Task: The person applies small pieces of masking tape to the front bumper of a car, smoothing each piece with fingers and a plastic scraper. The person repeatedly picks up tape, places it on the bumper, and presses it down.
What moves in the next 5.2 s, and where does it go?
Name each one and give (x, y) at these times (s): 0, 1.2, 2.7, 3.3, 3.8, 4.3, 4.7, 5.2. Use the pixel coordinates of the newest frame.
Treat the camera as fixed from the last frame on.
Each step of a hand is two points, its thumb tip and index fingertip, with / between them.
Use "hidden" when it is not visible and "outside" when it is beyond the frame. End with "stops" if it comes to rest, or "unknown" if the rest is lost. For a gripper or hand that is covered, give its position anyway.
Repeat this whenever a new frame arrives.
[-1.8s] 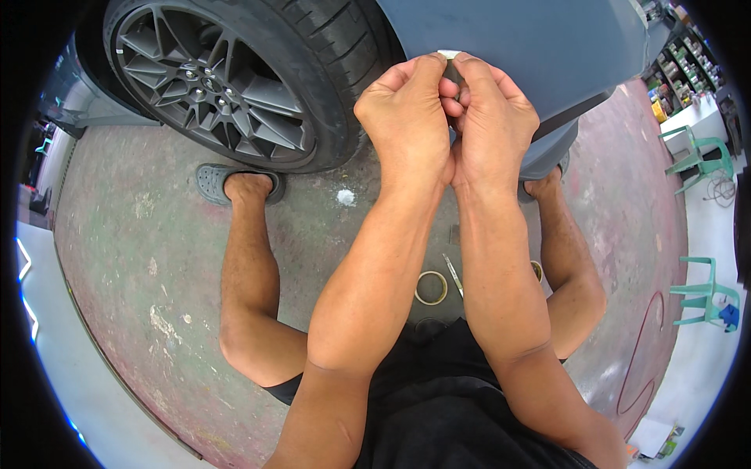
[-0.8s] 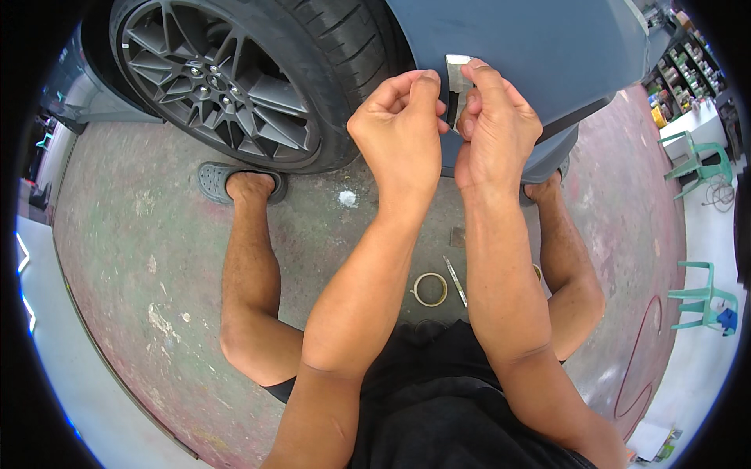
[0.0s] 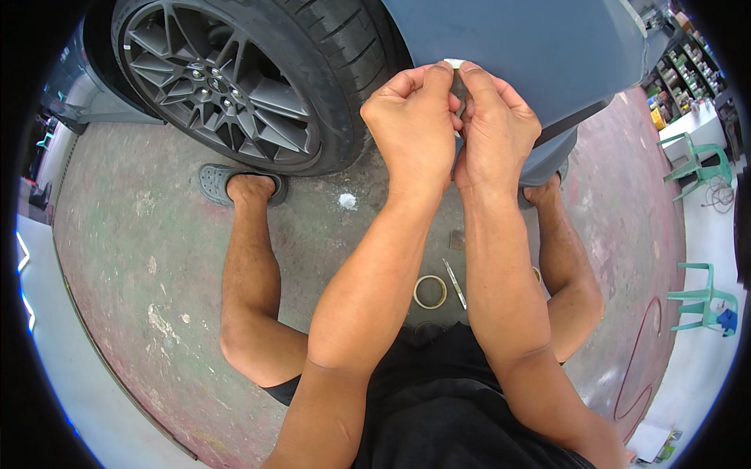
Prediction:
left hand: (443, 65)/(452, 78) (428, 105)/(435, 73) (427, 91)/(463, 66) (412, 109)/(445, 65) (412, 126)/(426, 67) (260, 217)/(230, 224) (256, 225)/(227, 230) (255, 228)/(225, 231)
right hand: (469, 69)/(458, 74) (466, 70)/(459, 73) (482, 84)/(479, 93) (550, 121)/(548, 126) (477, 255)/(478, 254) (475, 245)/(478, 238) (465, 240)/(468, 232) (463, 238)/(466, 234)

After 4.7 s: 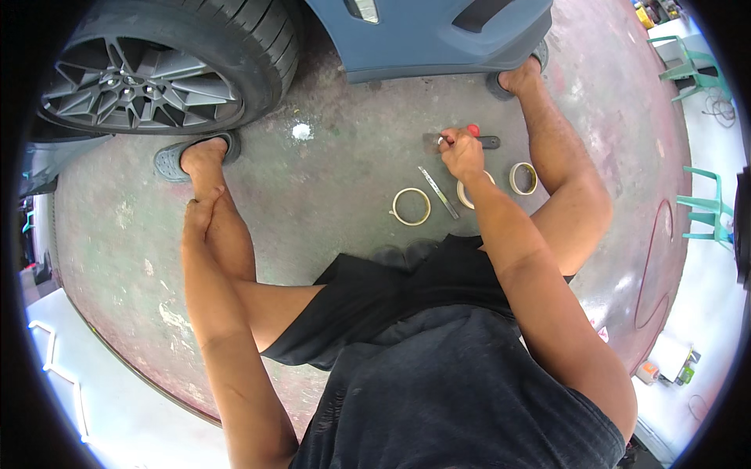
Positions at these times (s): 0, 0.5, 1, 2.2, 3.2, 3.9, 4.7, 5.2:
small masking tape piece: (440, 141) (440, 138) (441, 138) (476, 130) (457, 150) (436, 104) outside outside
left hand: (219, 189)/(198, 204) (220, 192)/(197, 205) (223, 189)/(199, 202) (288, 126)/(290, 138) (378, 132)/(370, 132) (277, 114)/(268, 112) (347, 41)/(349, 29) (368, 17)/(375, 13)
right hand: (443, 143)/(445, 133) (441, 141)/(443, 136) (446, 140)/(445, 138) (451, 113)/(449, 120) (428, 132)/(424, 137) (389, 132)/(385, 135) (406, 9)/(394, 6) (400, 16)/(385, 16)

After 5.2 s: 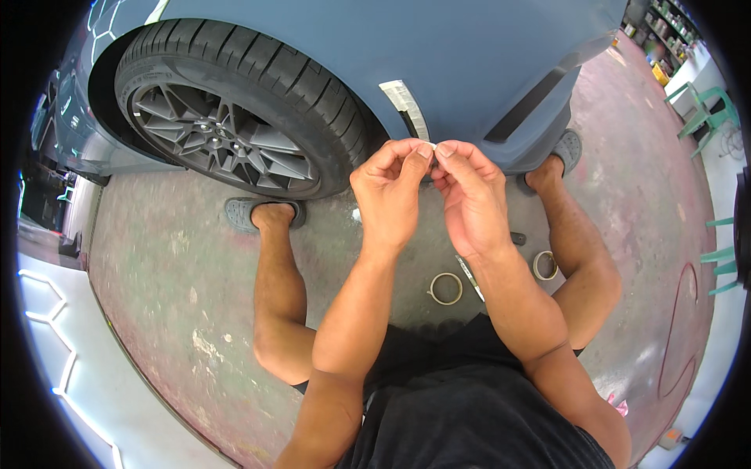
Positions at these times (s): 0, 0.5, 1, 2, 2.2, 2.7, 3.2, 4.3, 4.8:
small masking tape piece: (432, 147) (415, 143) (410, 95) (402, 93) (402, 89) (402, 84) stops
left hand: (426, 149)/(430, 144) (405, 145)/(408, 145) (385, 126)/(387, 115) (387, 128)/(388, 113) (386, 123)/(389, 105) (393, 115)/(400, 88) stops
right hand: (445, 152)/(437, 150) (421, 152)/(415, 146) (417, 102)/(415, 113) (412, 93)/(413, 104) (411, 89)/(412, 101) (412, 89)/(413, 102) (412, 88)/(414, 103) (414, 90)/(409, 99) (412, 91)/(409, 99)

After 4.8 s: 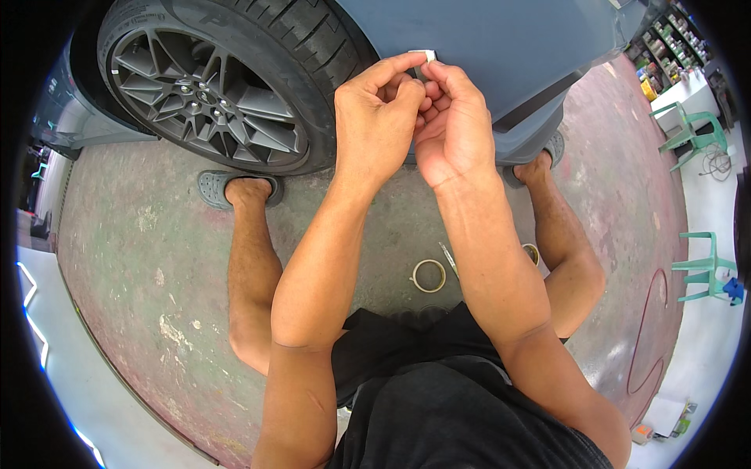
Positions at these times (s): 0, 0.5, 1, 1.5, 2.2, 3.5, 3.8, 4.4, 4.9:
small masking tape piece: (429, 55) (430, 56) (431, 55) (429, 55) (431, 55) (429, 56) (429, 55) (416, 105) (408, 94)
left hand: (413, 83)/(425, 60) (415, 86)/(423, 59) (417, 81)/(424, 58) (413, 84)/(421, 62) (415, 84)/(423, 62) (385, 96)/(391, 74) (368, 104)/(376, 84) (400, 101)/(409, 102) (397, 97)/(402, 99)
right hand: (437, 65)/(431, 73) (440, 64)/(434, 70) (441, 62)/(434, 68) (442, 61)/(435, 67) (438, 61)/(436, 72) (434, 57)/(431, 67) (434, 58)/(431, 65) (423, 107)/(416, 111) (441, 101)/(431, 99)

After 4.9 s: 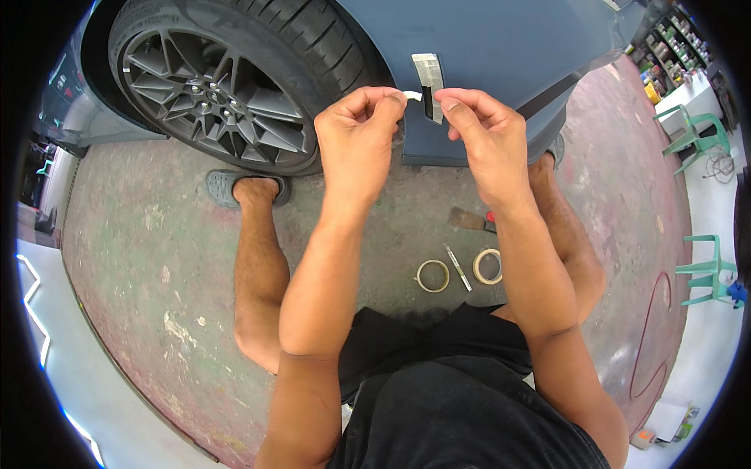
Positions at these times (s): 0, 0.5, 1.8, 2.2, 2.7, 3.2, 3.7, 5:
small masking tape piece: (412, 95) (431, 104) (414, 61) (414, 60) (425, 61) stops
left hand: (402, 98)/(407, 100) (416, 110)/(420, 108) (411, 69)/(413, 77) (407, 69)/(410, 83) (416, 67)/(421, 81) (421, 68)/(427, 77) (405, 70)/(431, 76) (396, 65)/(423, 69)
right hand: (443, 102)/(435, 100) (440, 100)/(430, 100) (465, 106)/(453, 105) (470, 107)/(456, 105) (475, 112)/(462, 111) (470, 107)/(457, 102) (443, 78)/(429, 77) (436, 71)/(427, 71)

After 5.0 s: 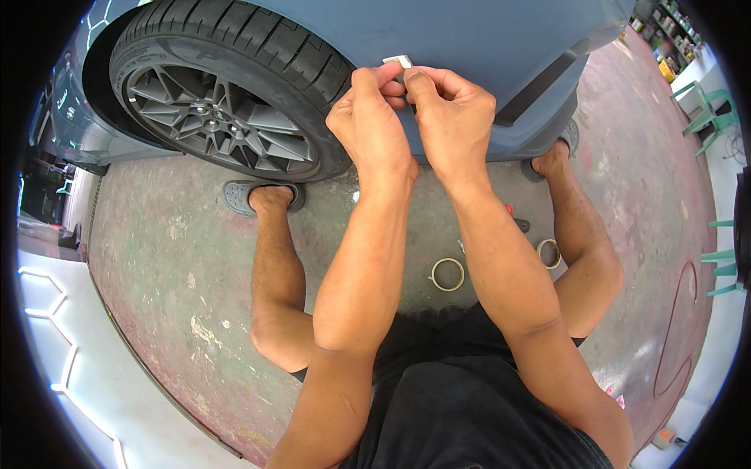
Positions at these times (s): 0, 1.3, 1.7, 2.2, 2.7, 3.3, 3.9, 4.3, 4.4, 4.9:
left hand: (369, 71)/(401, 70) (386, 86)/(396, 65) (387, 88)/(400, 65) (387, 90)/(401, 62) (390, 92)/(405, 59) (375, 104)/(384, 73) (375, 106)/(379, 79) (375, 109)/(377, 84) (375, 108)/(377, 82) (389, 92)/(405, 64)

